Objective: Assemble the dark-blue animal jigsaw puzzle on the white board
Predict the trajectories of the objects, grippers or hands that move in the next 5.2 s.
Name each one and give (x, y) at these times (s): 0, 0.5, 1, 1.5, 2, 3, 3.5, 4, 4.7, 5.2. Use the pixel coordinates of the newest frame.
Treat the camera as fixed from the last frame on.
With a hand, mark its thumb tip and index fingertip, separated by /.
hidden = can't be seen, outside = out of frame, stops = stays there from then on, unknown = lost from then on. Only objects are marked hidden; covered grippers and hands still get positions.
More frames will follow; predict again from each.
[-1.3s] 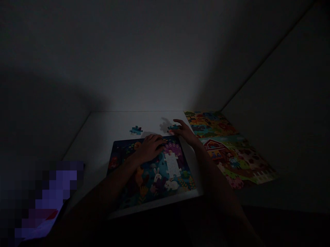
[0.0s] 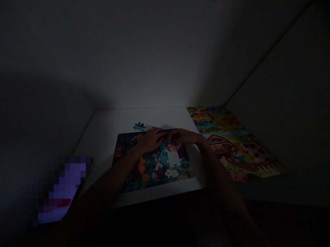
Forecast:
pink and teal puzzle piece: (172, 146) (170, 143) (168, 139) (169, 139) (168, 139) (170, 149) stops
left hand: (163, 138)/(167, 136) (163, 138)/(167, 136) (163, 138)/(167, 136) (163, 138)/(166, 136) (163, 138)/(168, 135) (163, 138)/(167, 135) (163, 138)/(167, 135) (164, 138)/(167, 136) (168, 149)/(169, 135) (168, 149)/(170, 140)
right hand: (172, 145)/(168, 142) (172, 143)/(166, 138) (171, 139)/(171, 133) (171, 138)/(170, 133) (170, 138)/(168, 133) (170, 148)/(172, 145) (170, 147)/(172, 145) (171, 147)/(170, 144) (172, 147)/(170, 145) (174, 146)/(173, 145)

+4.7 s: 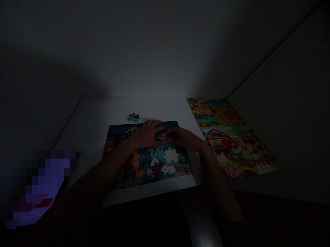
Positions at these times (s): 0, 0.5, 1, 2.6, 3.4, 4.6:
teal puzzle piece: (134, 117) (134, 117) (134, 117) (137, 114) (169, 131) (172, 138)
left hand: (165, 143)/(166, 128) (165, 143)/(167, 133) (167, 145)/(175, 146) unknown
right hand: (169, 142)/(167, 139) (172, 140)/(170, 140) (174, 129)/(172, 127) (139, 117)/(144, 114) (173, 132)/(171, 123) (174, 133)/(173, 130)

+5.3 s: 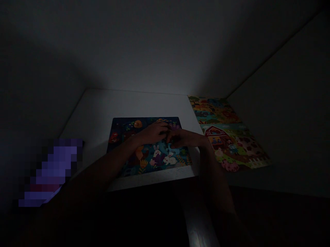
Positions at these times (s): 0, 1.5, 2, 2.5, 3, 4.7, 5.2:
dark-blue animal puzzle: (147, 144) (147, 144) (147, 144) (147, 144) (152, 148) (169, 155) (168, 155)
left hand: (165, 134)/(169, 137) (168, 136)/(171, 135) (169, 136)/(169, 124) (164, 129)/(167, 126) (137, 146)/(138, 135) (155, 155)/(157, 144) (157, 155)/(159, 143)
right hand: (172, 148)/(168, 145) (171, 154)/(166, 145) (161, 159)/(166, 142) (160, 159)/(166, 142) (169, 166)/(173, 148) unknown

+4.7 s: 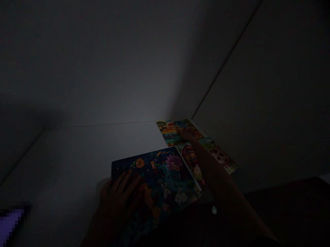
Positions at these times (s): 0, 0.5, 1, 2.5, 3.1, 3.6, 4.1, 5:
dark-blue animal puzzle: (154, 188) (153, 188) (148, 190) (149, 190) (149, 190) (150, 190) (161, 182) (193, 166)
yellow safari puzzle: hidden hidden (147, 137) (135, 139) stops
farm puzzle with red barn: (209, 158) (209, 158) (209, 158) (204, 156) (189, 137) (183, 131) stops
left hand: (138, 193)/(139, 178) (140, 192)/(141, 177) (141, 193)/(140, 178) (130, 194)/(134, 180) (128, 196)/(134, 182) (127, 200)/(134, 183) (148, 186)/(149, 171) (191, 168)/(187, 157)

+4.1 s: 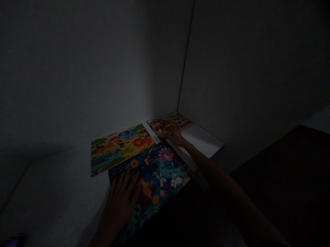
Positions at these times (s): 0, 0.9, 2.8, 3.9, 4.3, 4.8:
dark-blue animal puzzle: (151, 180) (182, 156) (193, 147) stops
yellow safari puzzle: (121, 146) (121, 146) (117, 151) (118, 168) (118, 172) (118, 172)
left hand: (137, 188)/(137, 174) (177, 159)/(173, 151) (129, 158)/(125, 151) (87, 160)/(89, 157) (91, 157)/(91, 157) (80, 160)/(82, 154)
right hand: (162, 135)/(164, 130) (184, 141)/(186, 135) (179, 137)/(178, 133) (130, 141)/(134, 138) (131, 137)/(134, 137) (134, 138)/(135, 135)

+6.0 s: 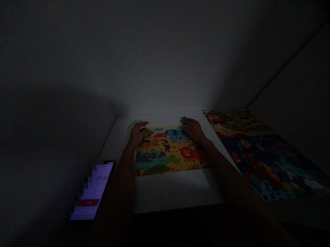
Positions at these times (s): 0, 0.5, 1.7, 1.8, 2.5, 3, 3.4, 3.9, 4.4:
white and pale blue puzzle piece: hidden hidden (180, 129) (180, 129) (180, 129) (182, 127) (182, 125) (181, 116) (185, 113)
left hand: (146, 129)/(148, 124) (146, 129)/(147, 123) (148, 129)/(149, 127) (148, 130)/(149, 128) (170, 128)/(170, 125) (182, 133)/(180, 125) (183, 129)/(183, 122) (185, 118)/(184, 115) (188, 115)/(187, 114)
right hand: (183, 126)/(182, 124) (185, 126)/(184, 126) (187, 132)/(190, 133) (186, 131)/(190, 132) (190, 125)/(190, 129) stops

